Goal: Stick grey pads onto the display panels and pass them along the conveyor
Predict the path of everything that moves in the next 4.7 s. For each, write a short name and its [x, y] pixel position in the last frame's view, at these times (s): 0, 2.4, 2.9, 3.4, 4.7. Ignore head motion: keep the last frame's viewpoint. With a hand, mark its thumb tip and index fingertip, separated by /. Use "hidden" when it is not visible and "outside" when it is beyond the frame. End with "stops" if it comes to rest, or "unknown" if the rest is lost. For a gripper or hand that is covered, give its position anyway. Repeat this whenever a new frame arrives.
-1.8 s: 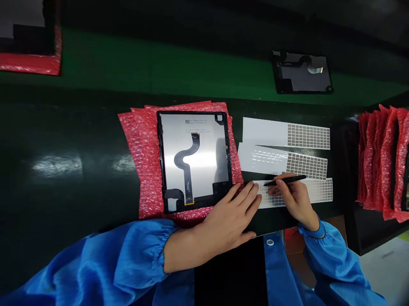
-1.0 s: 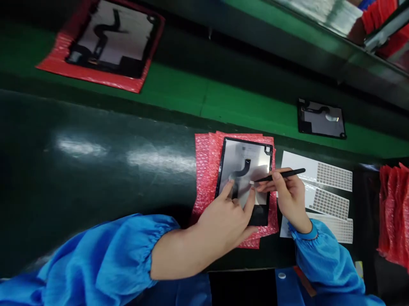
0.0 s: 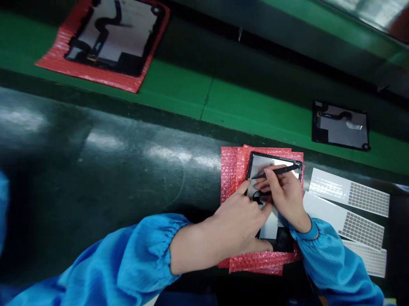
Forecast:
black tweezers: [277, 172] [402, 206] [390, 201] [373, 208] [358, 194]
display panel with flex cable: [272, 201] [333, 158] stops
display panel with flex cable: [341, 126] [326, 180] [329, 195] stops
left hand: [273, 247]/[263, 206] [346, 202]/[337, 183] [350, 207]/[351, 200] [356, 223]/[357, 207] [337, 203]/[338, 197]
right hand: [266, 169]/[263, 171] [408, 207]/[397, 201] [392, 201]/[385, 198] [372, 208]/[366, 205] [356, 194]/[350, 192]

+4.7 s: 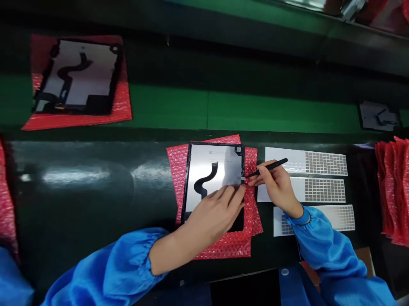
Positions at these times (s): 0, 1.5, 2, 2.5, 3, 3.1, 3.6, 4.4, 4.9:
black tweezers: [267, 167] [264, 163] [311, 214] [307, 214] [308, 212] [310, 211] [229, 161] [211, 157] [222, 152]
left hand: [239, 202]/[245, 187] [238, 198]/[242, 178] [259, 213]/[256, 189] [274, 262]/[278, 223] [273, 260]/[278, 222] [275, 263]/[279, 222] [228, 219]/[221, 182] [221, 229]/[216, 187] [208, 191]/[201, 189]
right hand: [259, 167]/[258, 169] [257, 161]/[256, 163] [301, 214]/[297, 211] [298, 214]/[293, 212] [301, 211]/[298, 212] [306, 210]/[302, 212] [213, 157]/[218, 163] [197, 157]/[202, 160] [211, 146]/[218, 153]

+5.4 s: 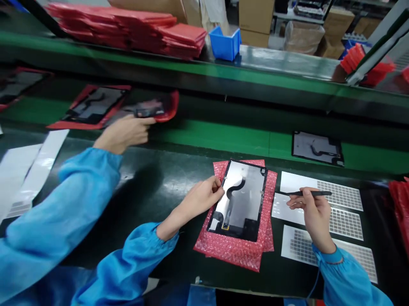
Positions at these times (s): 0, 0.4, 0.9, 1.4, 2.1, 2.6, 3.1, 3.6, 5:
black tweezers: [310, 194] [314, 195] [313, 197] [313, 196] [320, 197] [349, 200] [345, 205] [339, 203] [291, 182]
display panel with flex cable: [238, 200] [240, 198] [230, 171] [212, 150] [186, 118] stops
display panel with flex cable: [318, 148] [318, 148] [318, 148] [318, 148] [277, 173] [246, 193] [244, 194] [240, 185] [238, 190]
red bubble-wrap bag: [235, 212] [239, 211] [232, 184] [210, 156] [182, 122] stops
left hand: [222, 189]/[219, 190] [231, 186]/[226, 186] [225, 158]/[210, 139] unknown
right hand: [305, 188]/[302, 191] [314, 190]/[307, 192] [313, 192]/[304, 194] [313, 191]/[304, 193] [321, 192]/[312, 192] [351, 197]/[340, 194] [341, 203]/[335, 203] [334, 201]/[329, 203] [285, 179]/[284, 183]

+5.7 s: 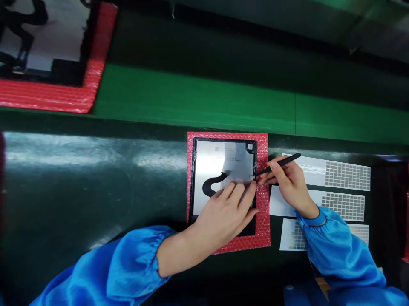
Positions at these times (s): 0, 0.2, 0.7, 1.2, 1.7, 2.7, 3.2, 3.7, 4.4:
black tweezers: [279, 164] [278, 164] [279, 163] [355, 199] [324, 241] [331, 240] [243, 181] [216, 154] [221, 151]
left hand: [254, 206]/[254, 183] [254, 206]/[254, 183] [254, 205]/[254, 179] [253, 204]/[252, 176] [293, 305]/[293, 247] [289, 302]/[291, 245] unknown
right hand: [269, 162]/[269, 165] [270, 161]/[269, 164] [269, 162]/[269, 165] [344, 197]/[334, 196] [315, 241]/[308, 238] [323, 239]/[317, 235] [227, 181]/[232, 178] [201, 153]/[208, 156] [206, 150]/[212, 153]

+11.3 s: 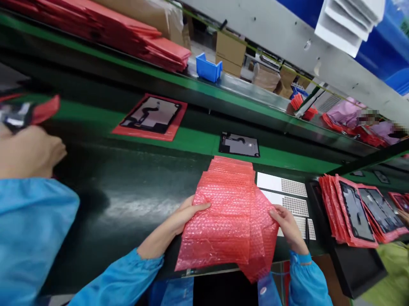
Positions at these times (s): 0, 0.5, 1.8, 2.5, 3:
display panel with flex cable: [240, 144] [240, 144] [240, 144] [240, 144] [202, 138]
stack of red bubble-wrap bags: [225, 219] [220, 218] [234, 208] [231, 212] [227, 212]
left hand: [214, 203]/[212, 197] [213, 204]/[210, 194] [222, 188]/[218, 185] [219, 181]/[208, 170] [196, 130]/[190, 131]
right hand: [271, 209]/[268, 207] [330, 204]/[332, 195] [272, 181]/[271, 173] [231, 198]/[232, 183] [227, 200]/[228, 185]

